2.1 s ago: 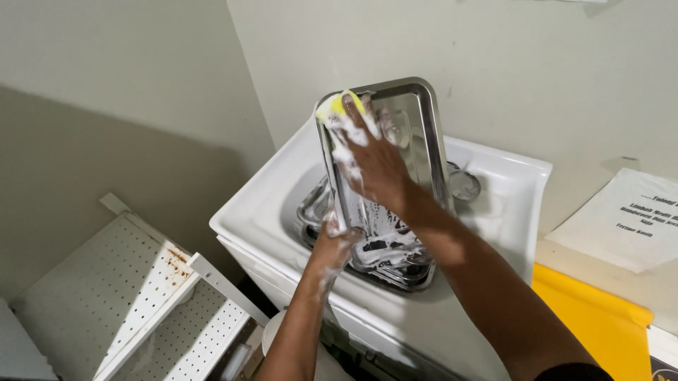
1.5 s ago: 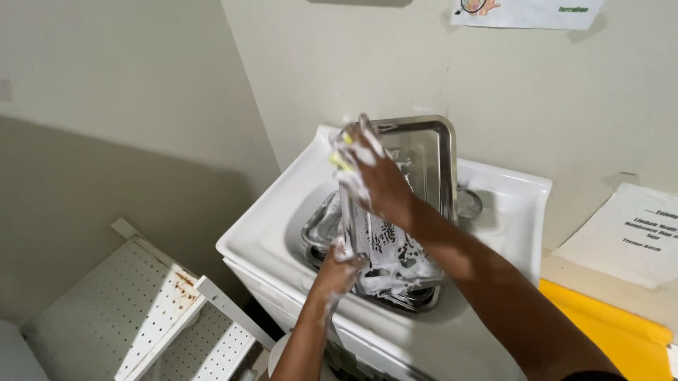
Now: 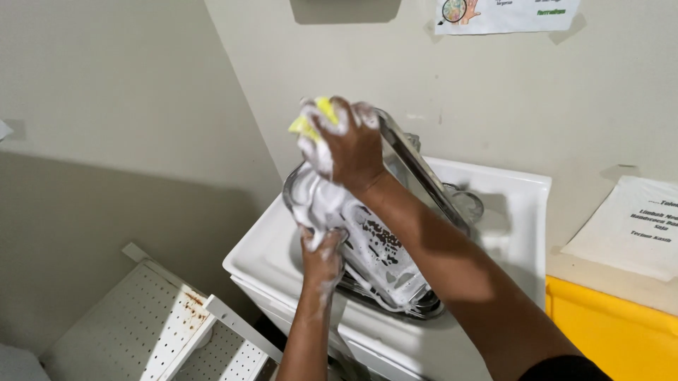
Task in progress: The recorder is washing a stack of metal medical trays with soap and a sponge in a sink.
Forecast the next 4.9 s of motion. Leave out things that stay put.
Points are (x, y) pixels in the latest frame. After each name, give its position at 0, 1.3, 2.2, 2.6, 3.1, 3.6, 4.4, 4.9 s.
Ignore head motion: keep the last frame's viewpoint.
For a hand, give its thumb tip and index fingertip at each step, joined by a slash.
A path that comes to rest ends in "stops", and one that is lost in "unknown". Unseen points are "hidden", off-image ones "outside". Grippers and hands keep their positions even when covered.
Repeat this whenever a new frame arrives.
rectangular steel tray: (379, 212) (376, 206) (372, 206) (394, 187) (372, 179) (378, 188) (356, 194) (385, 193)
yellow and green sponge: (314, 119) (370, 131) (415, 153) (316, 195) (363, 199) (341, 186) (440, 172) (386, 138)
left hand: (339, 232)/(320, 208) (328, 229)/(317, 207) (332, 239)/(316, 213) (320, 226)/(321, 210) (304, 222)/(295, 211) (319, 227)/(307, 210) (294, 224)/(289, 212) (318, 230)/(321, 219)
right hand: (307, 142)/(313, 110) (364, 156)/(365, 129) (411, 167)/(424, 136) (331, 226)/(328, 188) (397, 210)/(378, 177) (375, 235)/(355, 200) (444, 210)/(434, 179) (363, 227)/(358, 187)

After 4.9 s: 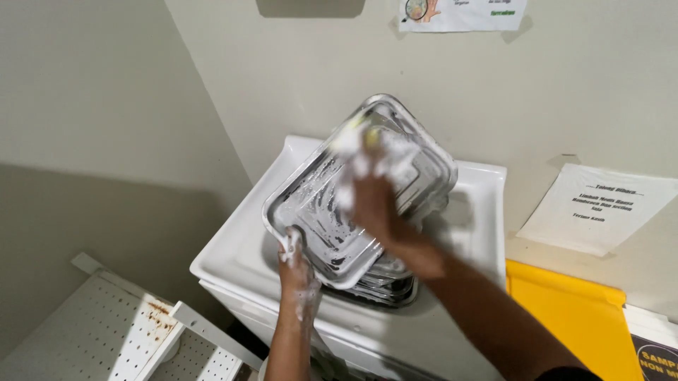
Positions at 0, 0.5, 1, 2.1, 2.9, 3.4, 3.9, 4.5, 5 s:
rectangular steel tray: (360, 190) (357, 192) (387, 198) (344, 160) (324, 204) (358, 222) (375, 226) (360, 212) (327, 224)
yellow and green sponge: (360, 135) (359, 205) (348, 144) (309, 231) (384, 226) (323, 291) (305, 196) (299, 226) (410, 135)
left hand: (294, 229)/(297, 218) (280, 225)/(291, 211) (314, 230)/(324, 231) (275, 216)/(262, 205) (320, 207)/(318, 210) (267, 241)/(310, 223) (276, 257)/(320, 227) (276, 252)/(298, 229) (261, 291)/(264, 242)
right hand: (340, 225)/(333, 185) (362, 239)/(349, 215) (345, 213)/(339, 166) (336, 254)/(300, 244) (374, 220)/(374, 194) (343, 328)/(319, 305) (307, 224)/(296, 203) (318, 269)/(294, 245) (395, 154)/(403, 129)

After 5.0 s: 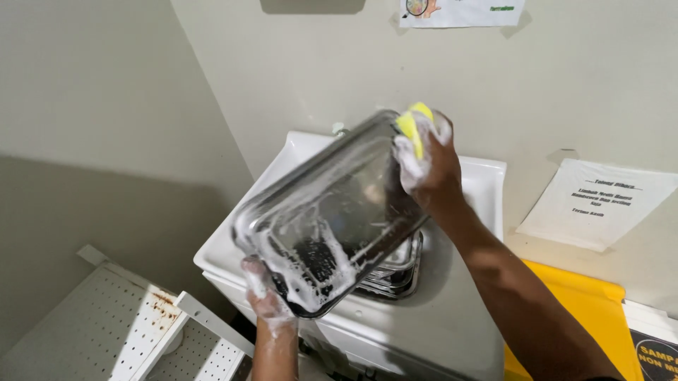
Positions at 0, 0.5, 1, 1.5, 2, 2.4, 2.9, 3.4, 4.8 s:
rectangular steel tray: (331, 214) (334, 189) (337, 206) (309, 228) (253, 225) (317, 247) (307, 226) (349, 228) (345, 231)
yellow and green sponge: (414, 126) (324, 244) (393, 136) (391, 127) (369, 146) (331, 167) (338, 168) (338, 168) (332, 168)
blue soap pump bottle: (339, 131) (339, 131) (339, 131) (339, 131) (339, 131) (339, 131) (339, 131) (339, 131) (317, 140)
left hand: (266, 278)/(268, 231) (254, 261)/(270, 223) (257, 250)/(292, 207) (198, 305)/(217, 273) (190, 276)/(221, 254) (254, 278)/(265, 269) (222, 237)/(246, 209) (275, 224)/(276, 222) (332, 164)/(323, 176)
right hand: (399, 145)/(408, 120) (337, 279)/(309, 256) (382, 161)/(391, 147) (377, 147)/(393, 117) (376, 154)/(378, 146) (348, 167)/(340, 160) (359, 265)/(361, 245) (383, 270)/(389, 257) (362, 207)/(368, 205)

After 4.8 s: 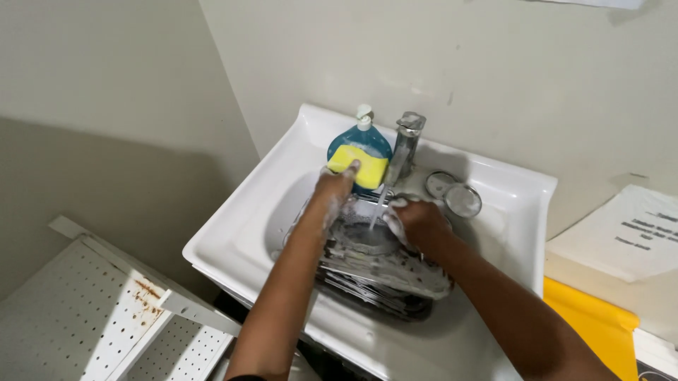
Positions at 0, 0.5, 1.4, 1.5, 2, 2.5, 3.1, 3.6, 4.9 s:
rectangular steel tray: (366, 243) (363, 243) (379, 223) (380, 214) (369, 216) stops
yellow and green sponge: (357, 166) (357, 151) (349, 120) (354, 112) (335, 99) stops
blue soap pump bottle: (359, 155) (352, 126) (340, 72) (346, 65) (336, 83) (332, 73) (317, 69) stops
left hand: (358, 161)/(342, 170) (350, 140)/(347, 154) (330, 159)/(318, 171) (334, 161)/(321, 171) (334, 183)/(324, 191) (332, 184)/(348, 172) (321, 168)/(328, 175) (350, 206)/(359, 222) (302, 253)/(290, 256)
right hand: (388, 217)/(395, 213) (389, 215)/(392, 205) (400, 189)/(395, 192) (402, 175)/(395, 177) (395, 113)/(377, 114) (384, 131)/(356, 127) (367, 167)/(350, 164) (353, 196)/(348, 195) (399, 201)/(402, 192)

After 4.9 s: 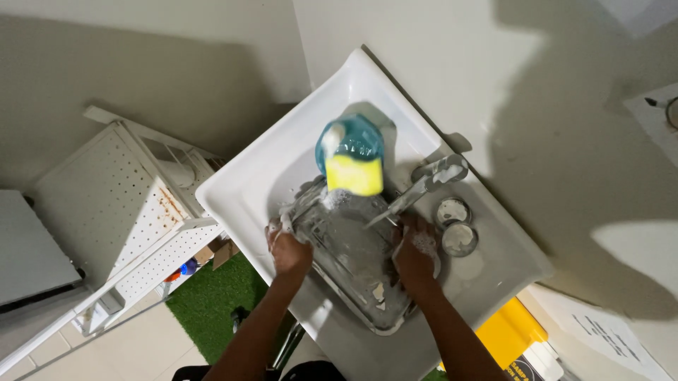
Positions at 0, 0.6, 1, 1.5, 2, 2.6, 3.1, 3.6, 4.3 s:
rectangular steel tray: (355, 252) (378, 236) stops
yellow and green sponge: (354, 175) (348, 201) (350, 164) (340, 140) (308, 166) (132, 237) (95, 222) (117, 227) (117, 227)
blue soap pump bottle: (351, 152) (349, 153) (348, 135) (341, 135) (298, 162) (121, 242) (88, 223) (119, 227) (119, 227)
left hand: (300, 227)/(289, 226) (325, 162)/(312, 162) (323, 139)/(319, 149) (337, 161)/(325, 142) (295, 187)/(280, 170) (142, 264)/(137, 257) (101, 247)/(106, 243) (202, 255)/(221, 252) (384, 200)/(386, 199)
right hand: (396, 228)/(404, 218) (352, 218)/(362, 215) (353, 185)/(378, 171) (371, 142)/(367, 135) (337, 195)/(350, 172) (164, 239)/(171, 210) (109, 225)/(115, 205) (242, 216)/(234, 216) (441, 201)/(435, 201)

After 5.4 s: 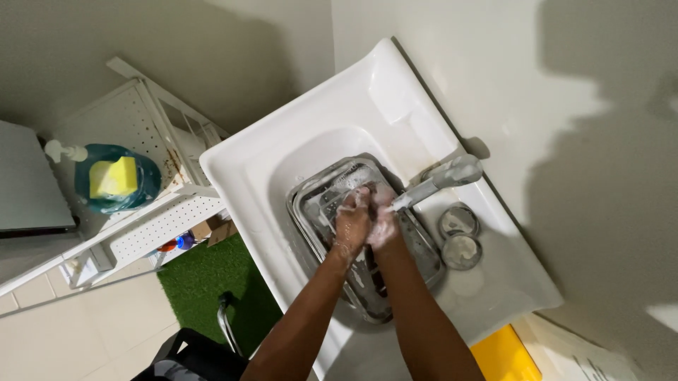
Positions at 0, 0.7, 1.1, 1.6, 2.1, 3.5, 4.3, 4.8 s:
left hand: (367, 194)/(374, 194) (369, 184)/(377, 184) (359, 201)/(354, 199) (355, 210)/(353, 205) (359, 210)/(356, 206) (379, 204)/(392, 211) (321, 211)/(299, 197) (312, 210)/(303, 202)
right hand: (385, 198)/(377, 190) (372, 222)/(375, 217) (358, 237)/(352, 224) (381, 182)/(379, 201) (390, 166)/(391, 186) (396, 212)/(389, 210) (416, 229)/(425, 217) (416, 236)/(422, 225)

